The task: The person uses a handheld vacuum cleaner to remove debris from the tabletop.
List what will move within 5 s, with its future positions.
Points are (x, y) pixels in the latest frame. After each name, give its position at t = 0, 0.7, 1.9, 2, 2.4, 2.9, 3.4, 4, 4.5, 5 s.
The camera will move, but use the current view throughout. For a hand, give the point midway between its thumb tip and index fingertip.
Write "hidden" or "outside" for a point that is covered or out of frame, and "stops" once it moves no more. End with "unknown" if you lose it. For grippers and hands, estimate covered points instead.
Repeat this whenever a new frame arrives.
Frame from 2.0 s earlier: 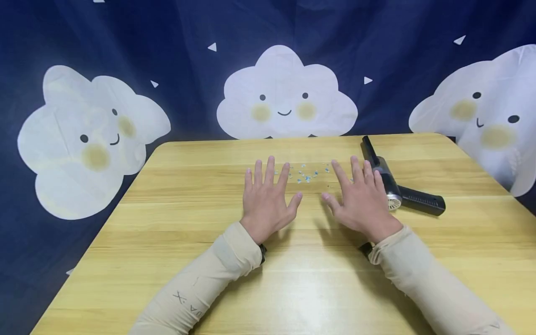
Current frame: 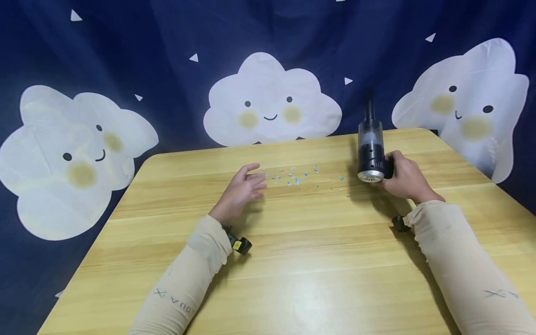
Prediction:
black handheld vacuum cleaner: (372, 156) (382, 128) (371, 124) (369, 124) (356, 129) (355, 132) (352, 137) (355, 139) (352, 140) (347, 141)
left hand: (261, 169) (256, 171) (252, 183) (252, 183) (251, 184) (254, 187) (253, 184) (261, 222) stops
right hand: (384, 171) (382, 145) (368, 132) (367, 133) (357, 138) (354, 143) (353, 146) (356, 147) (353, 147) (348, 149)

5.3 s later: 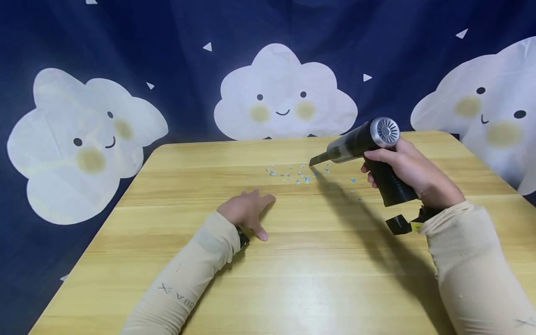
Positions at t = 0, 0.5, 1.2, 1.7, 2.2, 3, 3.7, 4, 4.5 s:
black handheld vacuum cleaner: (363, 139) (359, 140) (358, 140) (357, 141) (356, 140) (352, 143) (347, 146) stops
right hand: (363, 147) (359, 147) (358, 148) (358, 149) (355, 148) (352, 150) (348, 152) stops

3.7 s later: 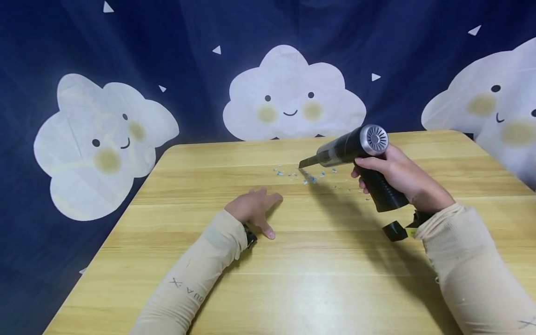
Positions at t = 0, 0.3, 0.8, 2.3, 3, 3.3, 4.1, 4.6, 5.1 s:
black handheld vacuum cleaner: (352, 146) (351, 146) (351, 146) (345, 145) (334, 136) (328, 140) (319, 145) stops
right hand: (352, 152) (352, 152) (351, 153) (345, 153) (335, 145) (328, 147) (320, 151) stops

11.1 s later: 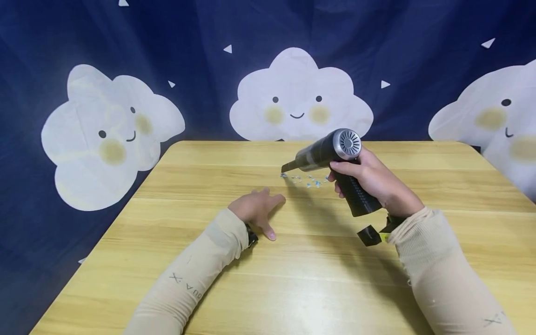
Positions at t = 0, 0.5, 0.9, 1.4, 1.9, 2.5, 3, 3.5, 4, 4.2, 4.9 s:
black handheld vacuum cleaner: (327, 152) (326, 152) (326, 153) (327, 152) (328, 151) (330, 149) (325, 152) (324, 153) (331, 151) (345, 149) (354, 158)
right hand: (329, 155) (329, 156) (328, 156) (329, 155) (330, 155) (331, 154) (326, 156) (325, 157) (333, 159) (347, 157) (355, 166)

